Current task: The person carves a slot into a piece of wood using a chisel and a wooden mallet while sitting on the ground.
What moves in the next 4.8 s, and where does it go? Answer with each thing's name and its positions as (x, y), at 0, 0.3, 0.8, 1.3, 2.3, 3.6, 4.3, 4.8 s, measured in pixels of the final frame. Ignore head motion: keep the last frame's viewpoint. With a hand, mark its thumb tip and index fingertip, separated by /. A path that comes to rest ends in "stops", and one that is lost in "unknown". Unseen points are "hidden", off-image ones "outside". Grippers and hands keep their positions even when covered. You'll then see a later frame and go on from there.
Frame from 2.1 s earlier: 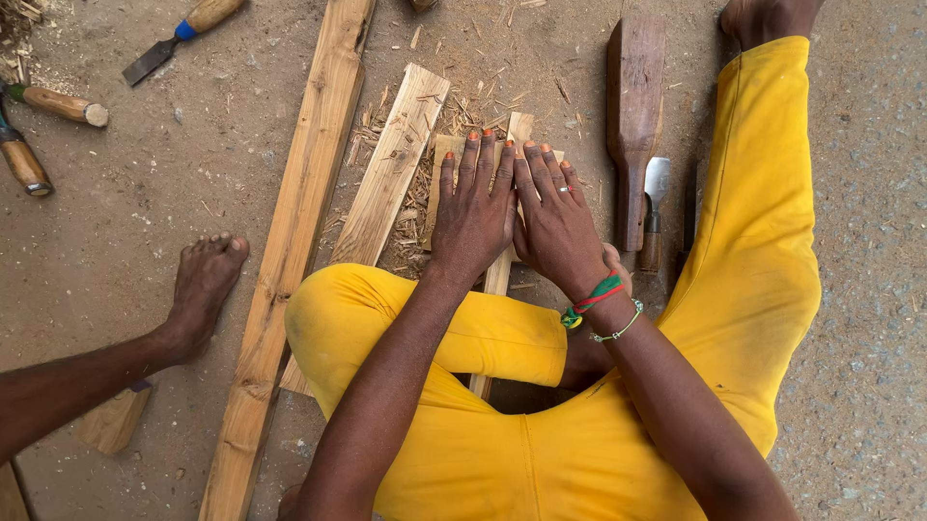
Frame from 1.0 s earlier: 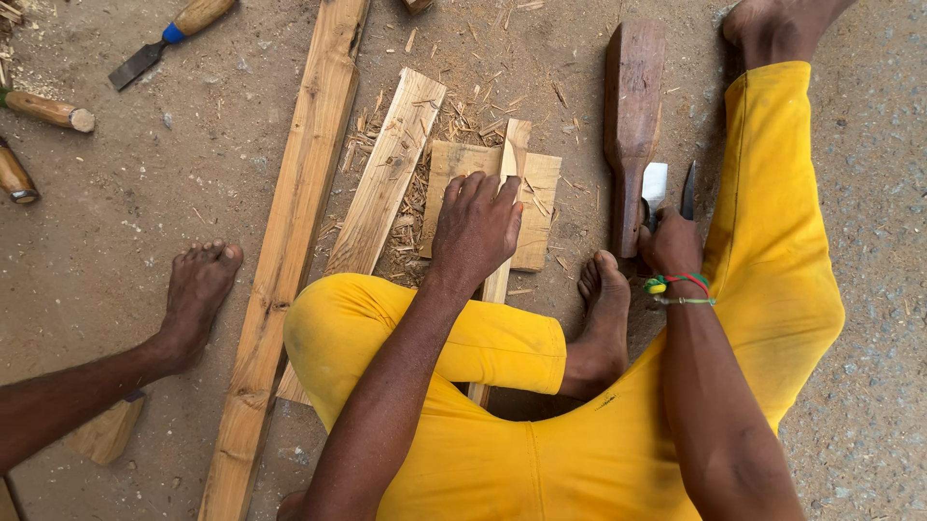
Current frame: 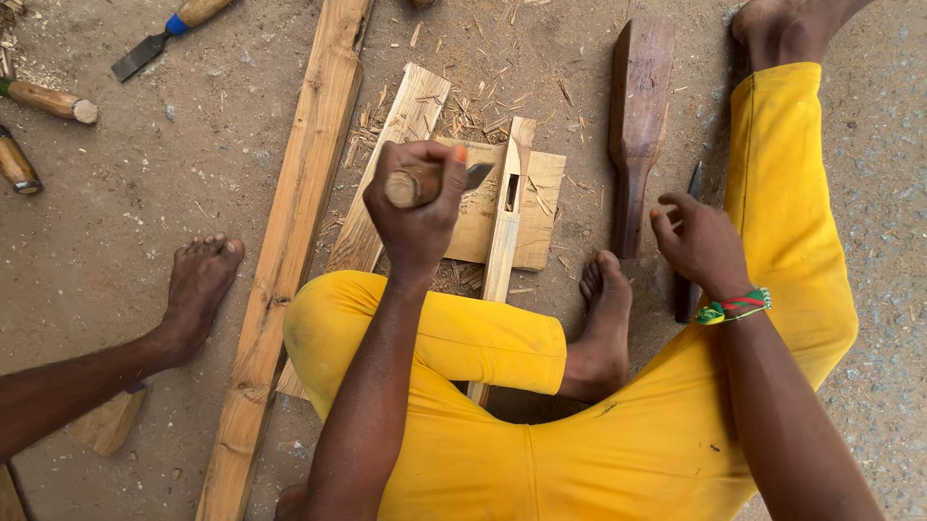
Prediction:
wooden-handled chisel with shiny blade: (432, 182) (468, 169) hidden (481, 20) (534, 75) hidden (520, 121) (534, 128)
left hand: (465, 157)/(446, 156) (491, 147)/(469, 161) (583, 150)/(551, 165) (600, 154)/(574, 162) (649, 159)/(618, 165) (608, 183)/(603, 159) (608, 192)/(587, 183) (604, 189)/(603, 168)
right hand: (652, 217)/(661, 200) (631, 225)/(647, 209) (625, 222)/(660, 189) (620, 214)/(659, 184) (621, 214)/(657, 190) (514, 90)/(510, 111) (535, 133)/(544, 161) (485, 127)/(508, 152)

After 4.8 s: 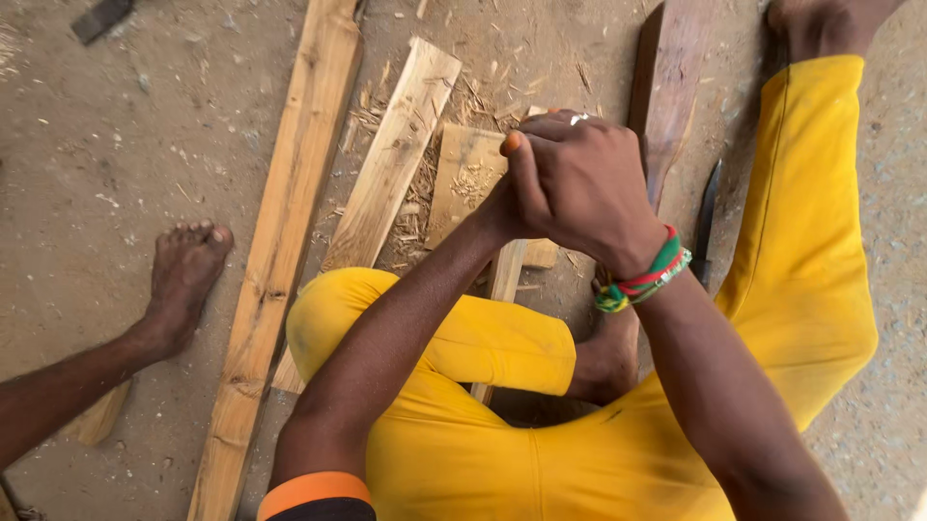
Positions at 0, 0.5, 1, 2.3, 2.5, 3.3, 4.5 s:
dark wooden mallet: (665, 109) (665, 109) (665, 109) (665, 109) (665, 109) (665, 109) (693, 126)
left hand: (614, 181)/(615, 156) (601, 174)/(591, 164) (591, 175)/(599, 135) (522, 167)/(561, 149) (602, 190)/(607, 152) (645, 168)/(606, 177) (618, 160)/(585, 175)
right hand: (489, 120)/(513, 146) (534, 153)/(539, 168) (491, 103)/(501, 110) (544, 99)/(556, 123) (477, 128)/(515, 154) (715, 133)/(689, 154) (661, 179)/(673, 175)

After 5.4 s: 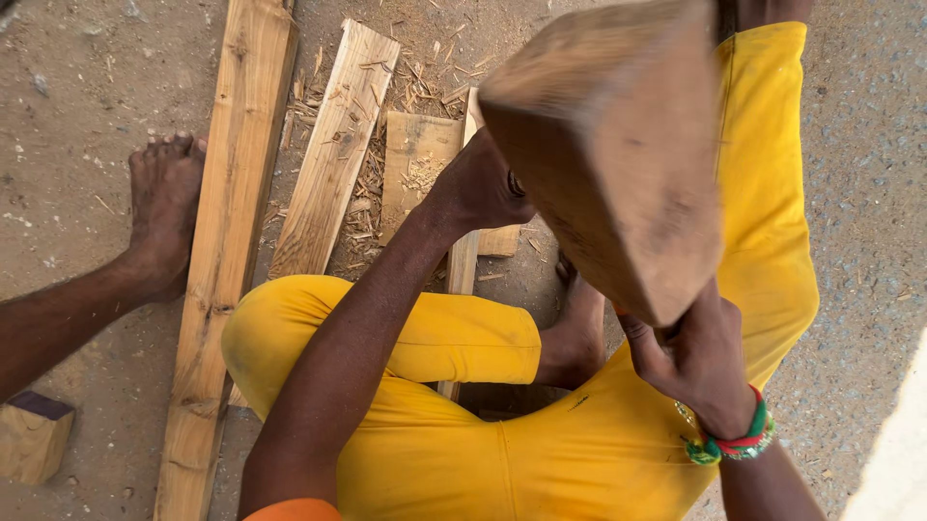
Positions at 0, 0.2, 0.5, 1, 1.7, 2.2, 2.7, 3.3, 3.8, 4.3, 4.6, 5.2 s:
wooden-handled chisel with shiny blade: (516, 182) (515, 178) (514, 171) (512, 159) hidden hidden hidden hidden (454, 124) (517, 149) (514, 149) (507, 148)
dark wooden mallet: (626, 181) (574, 196) (593, 173) (638, 173) (519, 113) (490, 108) (516, 75) (484, 111) (712, 145) (690, 121) (487, 99) (510, 105)
left hand: (541, 198)/(538, 171) (547, 208)/(549, 148) (551, 201)/(556, 147) (553, 167)/(534, 167) (542, 194)/(541, 148) (537, 184)/(535, 140) (527, 184)/(519, 163) (542, 192)/(540, 145) (499, 96)/(483, 129) (553, 138)/(525, 158) (549, 172)/(550, 140) (533, 164)/(525, 124)
right hand: (625, 302)/(661, 252) (614, 304)/(647, 264) (617, 299)/(654, 263) (615, 299)/(671, 243) (583, 259)/(611, 152) (552, 236)/(562, 112) (561, 236)/(603, 103) (550, 230)/(553, 114) (652, 238)/(787, 143) (647, 257)/(801, 177) (546, 220)/(575, 100) (566, 246)/(609, 142)

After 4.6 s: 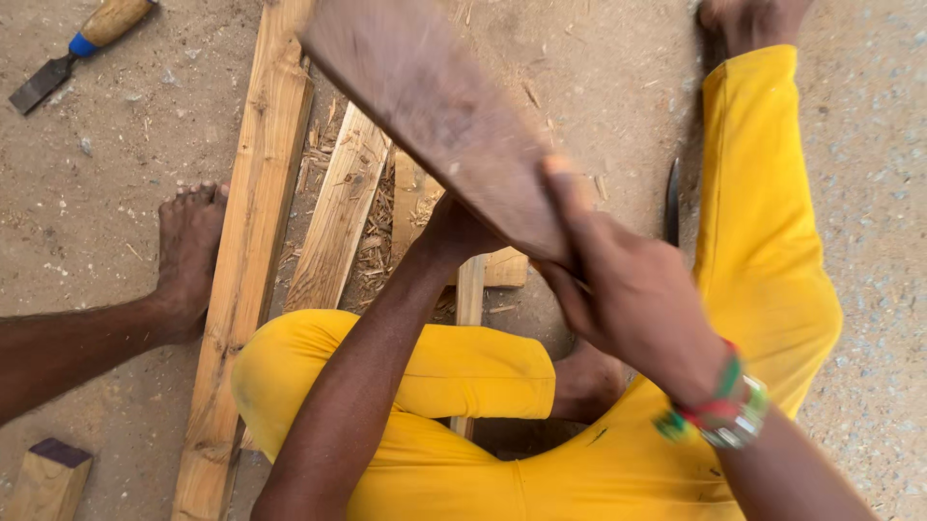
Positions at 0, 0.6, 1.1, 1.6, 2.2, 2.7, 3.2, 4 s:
wooden-handled chisel with shiny blade: (502, 193) (495, 192) (489, 192) (500, 188) hidden hidden (473, 207) hidden
dark wooden mallet: (461, 145) (489, 150) (643, 162) (585, 148) (455, 136) (467, 141) (522, 141) (455, 143)
left hand: (541, 214)/(540, 182) (524, 207)/(512, 169) (536, 173)/(515, 200) (528, 190)/(522, 193) (555, 220)/(547, 159) (522, 218)/(522, 173) (513, 202)/(506, 202) (540, 222)/(535, 173)
right hand: (536, 265)/(554, 141) (562, 290)/(597, 181) (603, 282)/(743, 152) (581, 293)/(698, 150) (513, 256)/(527, 111) (512, 259)/(524, 119) (564, 283)/(606, 171) (505, 251)/(502, 125)

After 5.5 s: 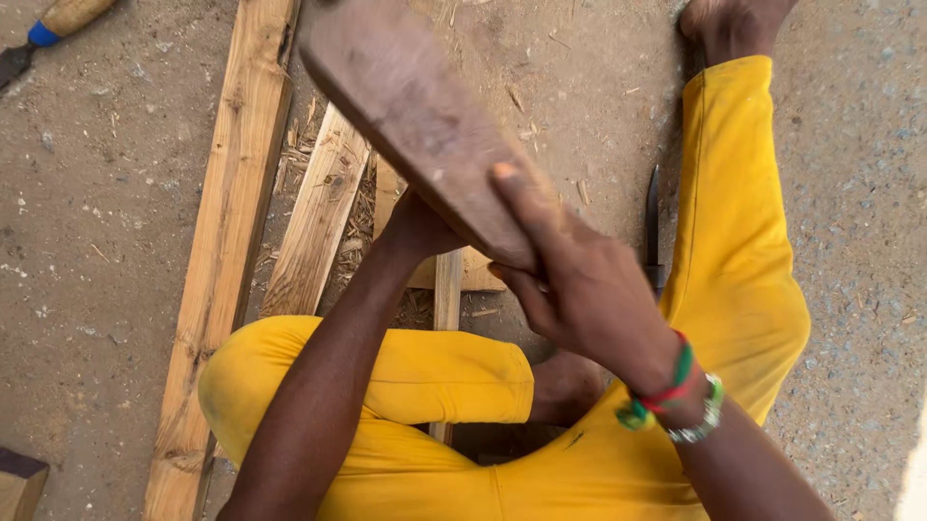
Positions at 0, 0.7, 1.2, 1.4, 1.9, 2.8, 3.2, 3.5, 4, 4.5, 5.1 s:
wooden-handled chisel with shiny blade: hidden (457, 168) (482, 210) (453, 198) (424, 176) (470, 215) (465, 204) (459, 194) hidden hidden (450, 193)
dark wooden mallet: (432, 145) (560, 243) (545, 264) (546, 270) (550, 264) (545, 261) (550, 264) (555, 204) stops
left hand: (497, 228)/(488, 209) (491, 169)/(463, 190) (501, 189)/(485, 206) (497, 188)/(475, 213) (468, 157)/(450, 186) (501, 190)/(473, 214) (501, 190)/(473, 209) (504, 182)/(475, 207) (498, 202)/(493, 148) (494, 193)/(482, 172) (494, 177)/(472, 204)
right hand: (503, 281)/(518, 171) (557, 281)/(604, 220) (540, 297)/(577, 229) (543, 299)/(574, 236) (548, 295)/(573, 234) (552, 293)/(570, 236) (552, 292)/(572, 237) (571, 242)/(585, 200) (324, 157)/(332, 124) (417, 154)/(409, 128) (552, 128)/(542, 123)

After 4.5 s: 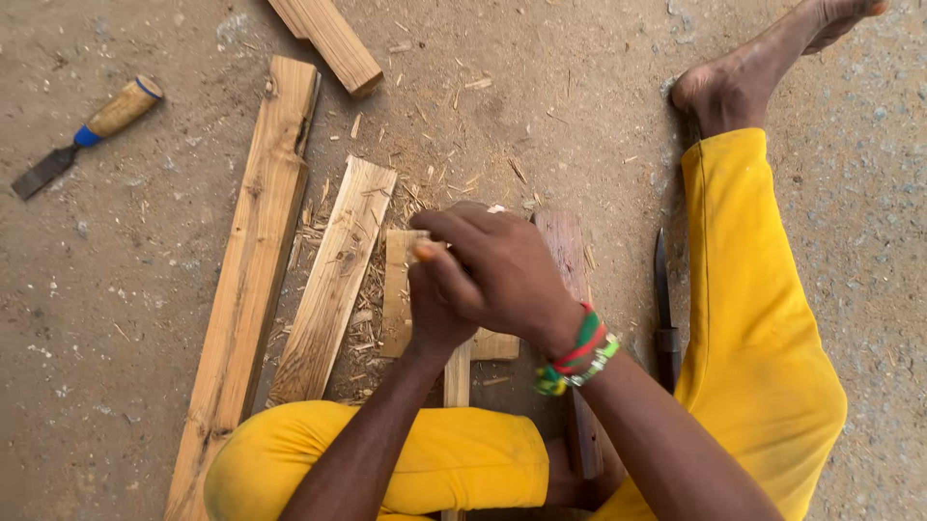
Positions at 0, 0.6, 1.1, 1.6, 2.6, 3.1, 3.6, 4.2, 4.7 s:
wooden-handled chisel with shiny blade: hidden (458, 269) hidden hidden hidden hidden (364, 257) (449, 269) hidden
left hand: (502, 265)/(490, 244) (501, 254)/(479, 279) (494, 236)/(508, 219) (469, 257)/(506, 225) (488, 287)/(494, 247) (481, 289)/(495, 251) (423, 229)/(412, 263) (498, 253)/(470, 277) (505, 270)/(476, 273)
right hand: (423, 248)/(417, 218) (553, 229)/(544, 218) (351, 249)/(379, 243) (415, 215)/(396, 224) (433, 275)/(419, 260) (463, 284)/(424, 268) (627, 254)/(594, 238) (580, 275)/(570, 259) (473, 311)/(477, 278)

